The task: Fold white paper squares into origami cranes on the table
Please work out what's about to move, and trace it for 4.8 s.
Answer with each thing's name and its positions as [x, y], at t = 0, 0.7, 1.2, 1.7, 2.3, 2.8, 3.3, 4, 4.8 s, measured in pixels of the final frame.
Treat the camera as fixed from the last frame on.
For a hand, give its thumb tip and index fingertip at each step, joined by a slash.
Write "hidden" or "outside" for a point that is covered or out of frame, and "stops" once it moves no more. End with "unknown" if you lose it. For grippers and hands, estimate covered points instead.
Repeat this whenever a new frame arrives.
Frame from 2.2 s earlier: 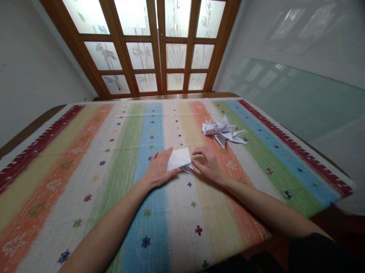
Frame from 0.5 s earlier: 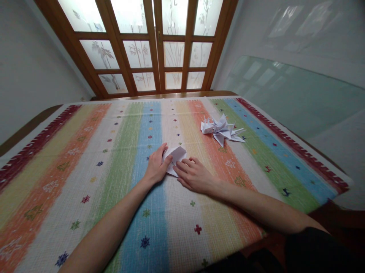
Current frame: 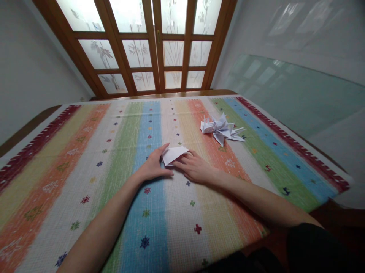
partly folded white origami paper: [173, 155] [171, 154] [178, 157] [175, 157] [179, 153] [180, 154] stops
left hand: [173, 172]/[169, 145] [173, 166]/[168, 144] [175, 171]/[181, 170] [165, 163]/[168, 162] [174, 158]/[173, 157] [176, 162]/[173, 159] [175, 157]/[173, 158] [178, 157]/[175, 161] [178, 159]/[176, 161]
right hand: [180, 171]/[170, 164] [180, 171]/[168, 164] [185, 171]/[178, 169] [188, 169]/[178, 166] [187, 167]/[185, 168] [188, 166]/[186, 168] [189, 166]/[185, 168] [188, 166]/[186, 168] [184, 162]/[187, 165]

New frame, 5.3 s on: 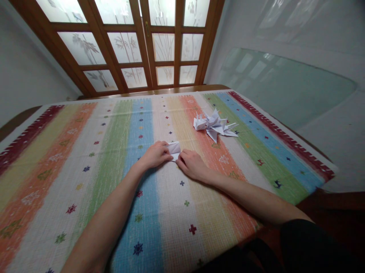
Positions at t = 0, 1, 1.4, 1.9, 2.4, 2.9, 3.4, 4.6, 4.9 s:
left hand: [172, 157]/[168, 160] [169, 150]/[171, 142] [171, 145]/[173, 145] [166, 150]/[165, 135] [167, 145]/[168, 139] [164, 140]/[168, 146] [170, 143]/[169, 132] [172, 164]/[173, 163] [171, 165]/[176, 160]
right hand: [176, 160]/[180, 162] [176, 162]/[172, 162] [176, 161]/[171, 162] [178, 163]/[166, 152] [177, 163]/[168, 157] [186, 150]/[177, 148] [185, 156]/[172, 161] [174, 158]/[173, 159] [184, 158]/[181, 140]

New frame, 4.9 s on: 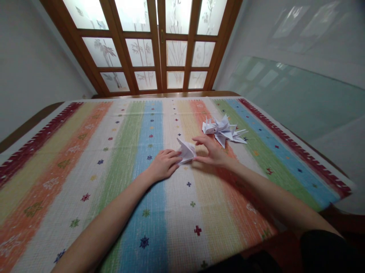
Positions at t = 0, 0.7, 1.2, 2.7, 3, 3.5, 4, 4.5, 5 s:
partly folded white origami paper: [186, 152] [187, 152] [186, 154] [180, 165] [182, 168] [184, 169] [185, 170] [182, 172] [179, 165]
left hand: [178, 166]/[183, 161] [179, 165]/[186, 161] [179, 165]/[186, 162] [178, 145]/[179, 147] [177, 145]/[178, 151] [180, 147]/[177, 155] [181, 148]/[178, 157] [177, 143]/[176, 146] [173, 147]/[179, 150]
right hand: [193, 160]/[191, 142] [187, 159]/[179, 147] [190, 151]/[186, 159] [181, 154]/[181, 151] [182, 146]/[182, 148] [179, 150]/[181, 147] [180, 147]/[184, 148] [177, 157]/[179, 156] [185, 153]/[183, 156]

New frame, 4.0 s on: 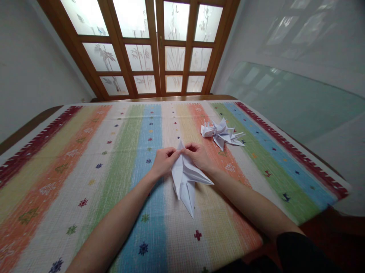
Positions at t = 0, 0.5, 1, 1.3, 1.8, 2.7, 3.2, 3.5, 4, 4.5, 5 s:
partly folded white origami paper: [184, 173] [182, 175] [179, 169] [180, 172] [178, 169] [180, 163] [181, 162] [182, 162] [180, 163] [180, 167] [180, 166]
left hand: [181, 151]/[178, 160] [176, 146]/[176, 150] [172, 150]/[179, 153] [178, 167]/[181, 162] [180, 180]/[180, 157] [175, 174]/[176, 165] [179, 169]/[177, 168] [175, 166]/[176, 167] [174, 167]/[175, 165] [174, 167]/[174, 168] [172, 162]/[169, 166]
right hand: [180, 150]/[183, 151] [176, 160]/[179, 159] [184, 156]/[182, 159] [183, 166]/[179, 167] [190, 192]/[180, 188] [191, 167]/[186, 168] [187, 168]/[186, 165] [189, 167]/[187, 160] [188, 169]/[185, 170] [187, 164]/[182, 164] [184, 158]/[187, 161]

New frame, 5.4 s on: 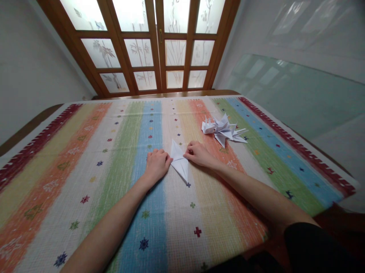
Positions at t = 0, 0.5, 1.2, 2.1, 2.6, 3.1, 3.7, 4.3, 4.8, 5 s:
left hand: [172, 157]/[168, 162] [173, 165]/[182, 162] [172, 159]/[171, 149] [173, 161]/[172, 160] [170, 158]/[170, 151] [170, 157]/[171, 157] [169, 160]/[168, 163] [184, 176]/[181, 156] [183, 183]/[180, 156] [179, 175]/[180, 156]
right hand: [184, 154]/[188, 157] [186, 154]/[191, 154] [183, 158]/[185, 158] [184, 157]/[183, 156] [184, 157]/[182, 154] [184, 156]/[182, 158] [184, 161]/[182, 162] [190, 176]/[182, 161] [188, 157]/[180, 156] [185, 160]/[183, 161]

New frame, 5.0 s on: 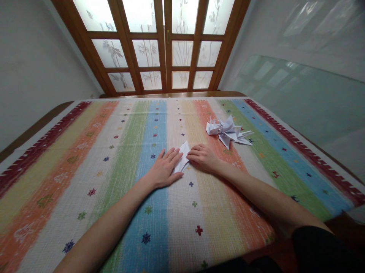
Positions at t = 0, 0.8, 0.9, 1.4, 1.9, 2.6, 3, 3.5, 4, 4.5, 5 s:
partly folded white origami paper: [182, 157] [183, 158] [183, 158] [181, 158] [181, 165] [180, 163] [182, 160] stops
left hand: [182, 174]/[183, 155] [177, 164]/[177, 166] [177, 164]/[177, 165] [178, 161]/[169, 149] [177, 163]/[172, 163] [175, 159]/[173, 159] [179, 168]/[178, 170] [175, 163]/[171, 167] [166, 163]/[163, 167] [197, 197]/[186, 167] [197, 196]/[188, 168]
right hand: [189, 159]/[187, 161] [188, 164]/[189, 166] [188, 163]/[189, 165] [189, 163]/[191, 159] [186, 159]/[182, 150] [187, 168]/[188, 170] [185, 167]/[188, 169] [183, 160]/[187, 163] [183, 161]/[187, 163] [188, 160]/[193, 160] [184, 155]/[181, 146]

